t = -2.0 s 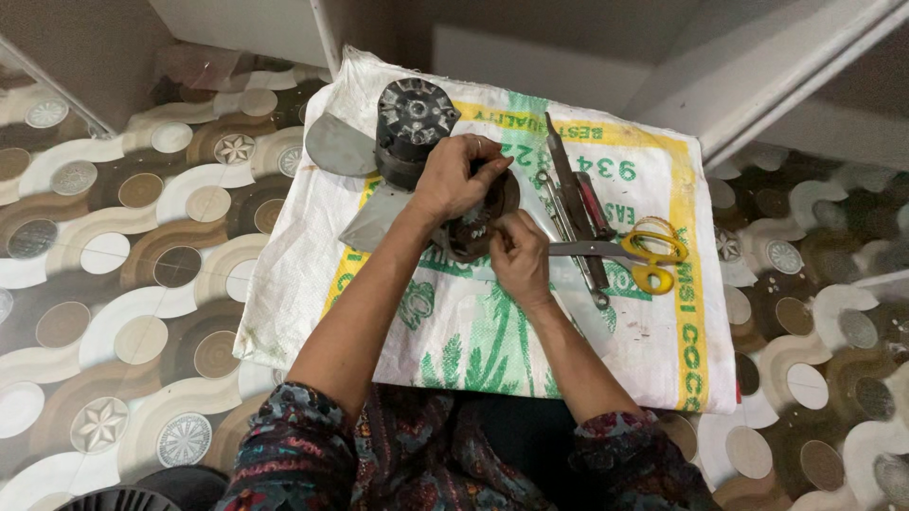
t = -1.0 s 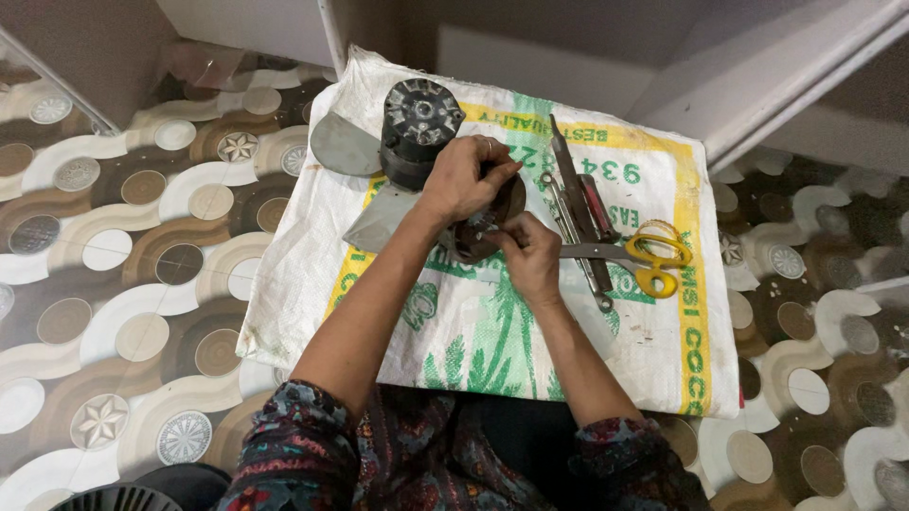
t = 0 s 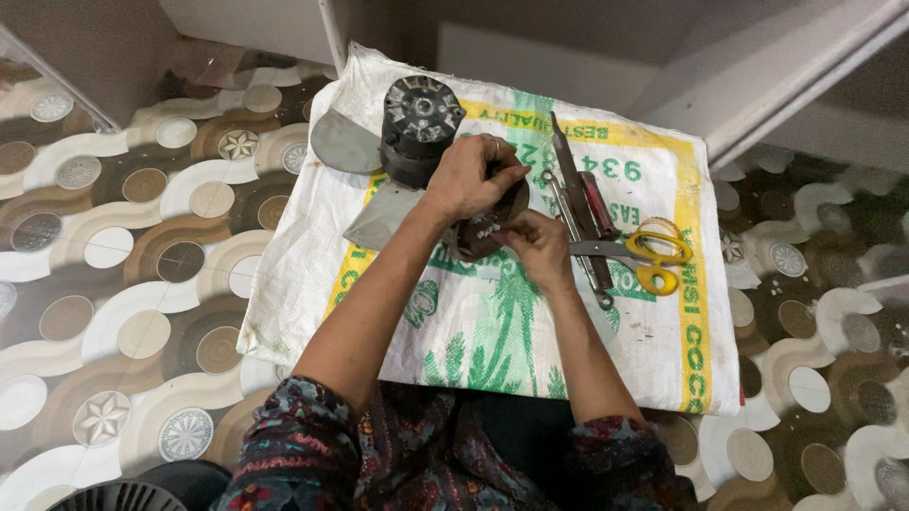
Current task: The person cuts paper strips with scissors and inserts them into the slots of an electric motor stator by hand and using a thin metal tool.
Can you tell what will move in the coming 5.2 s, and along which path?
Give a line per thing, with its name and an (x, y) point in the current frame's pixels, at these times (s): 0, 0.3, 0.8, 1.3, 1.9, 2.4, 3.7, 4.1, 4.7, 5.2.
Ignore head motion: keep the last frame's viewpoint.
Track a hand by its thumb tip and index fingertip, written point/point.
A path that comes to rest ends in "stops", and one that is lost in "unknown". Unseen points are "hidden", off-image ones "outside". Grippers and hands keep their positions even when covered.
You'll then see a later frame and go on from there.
right hand: (498, 234)/(501, 228) (508, 234)/(509, 230) (498, 234)/(501, 228) (507, 235)/(499, 223) (502, 234)/(521, 241) (501, 232)/(520, 235) (506, 239)/(500, 220) (497, 239)/(497, 229) (507, 234)/(508, 228) (505, 238)/(506, 231)

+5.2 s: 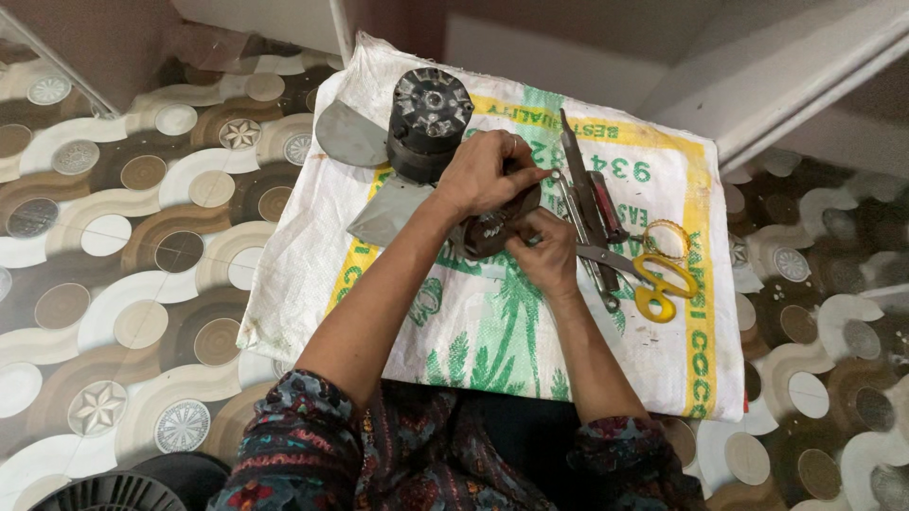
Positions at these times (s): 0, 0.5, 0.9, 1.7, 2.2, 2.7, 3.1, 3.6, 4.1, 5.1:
round metal motor stator: (498, 216) (497, 215) (495, 215) (490, 217) (488, 222) (475, 200) stops
small insulating paper strip: hidden hidden hidden (538, 204) (531, 210) (508, 229) (508, 234) (506, 239) stops
left hand: (544, 175)/(527, 173) (542, 178)/(526, 177) (538, 183)/(527, 177) (525, 201)/(521, 175) (519, 218)/(518, 171) (488, 179)/(486, 142) (497, 184)/(493, 146) (490, 180)/(482, 145) (480, 187)/(477, 164) (498, 187)/(496, 146)
right hand: (513, 236)/(514, 229) (507, 239)/(509, 228) (507, 235)/(506, 226) (542, 206)/(543, 211) (537, 210)/(538, 212) (513, 246)/(503, 242) (484, 285)/(480, 260) (502, 266)/(507, 234) (504, 254)/(504, 238) (504, 251)/(505, 242)

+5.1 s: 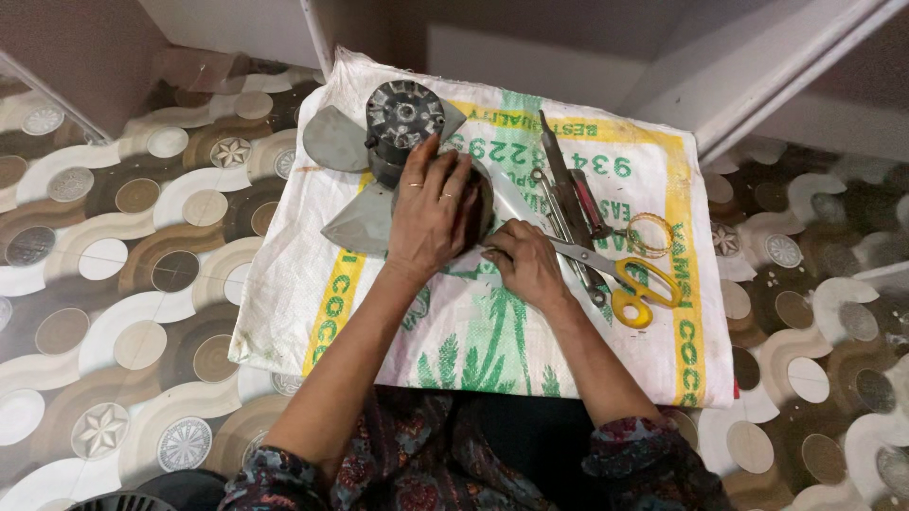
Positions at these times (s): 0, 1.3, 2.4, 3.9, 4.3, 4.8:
small insulating paper strip: (486, 248) (496, 217) (500, 224) (490, 227) (502, 220) (493, 227)
left hand: (472, 194)/(466, 153) (494, 220)/(491, 217) (502, 225)/(501, 225) (488, 235)/(485, 226) (500, 219)/(500, 220) (487, 214)/(483, 218)
right hand: (487, 255)/(488, 246) (507, 223)/(507, 206) (506, 227)/(504, 220) (503, 228)/(501, 227) (509, 216)/(507, 218) (503, 220)/(501, 221)

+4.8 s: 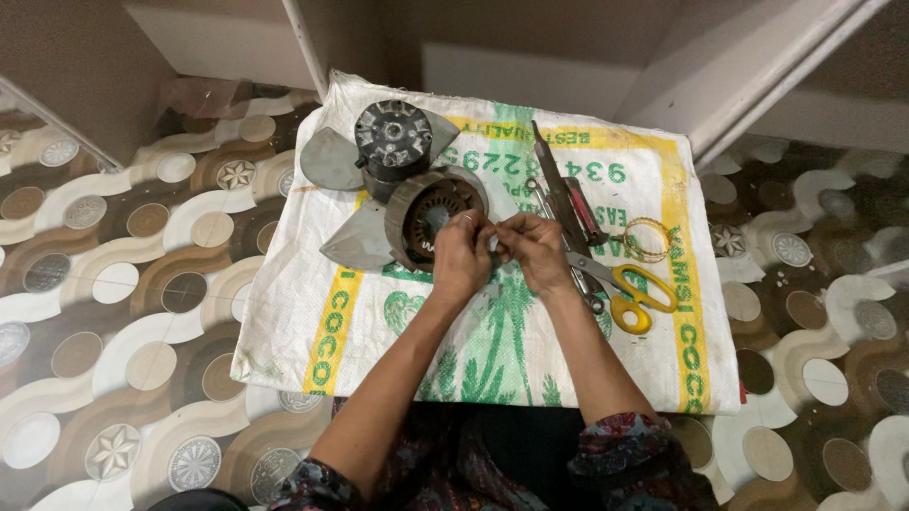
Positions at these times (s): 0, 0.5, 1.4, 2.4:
left hand: (487, 225)/(483, 230) (499, 220)/(494, 233) (498, 227)/(495, 228) (490, 261)/(488, 220)
right hand: (503, 231)/(501, 232) (502, 231)/(499, 225) (508, 234)/(507, 229) (512, 249)/(512, 251)

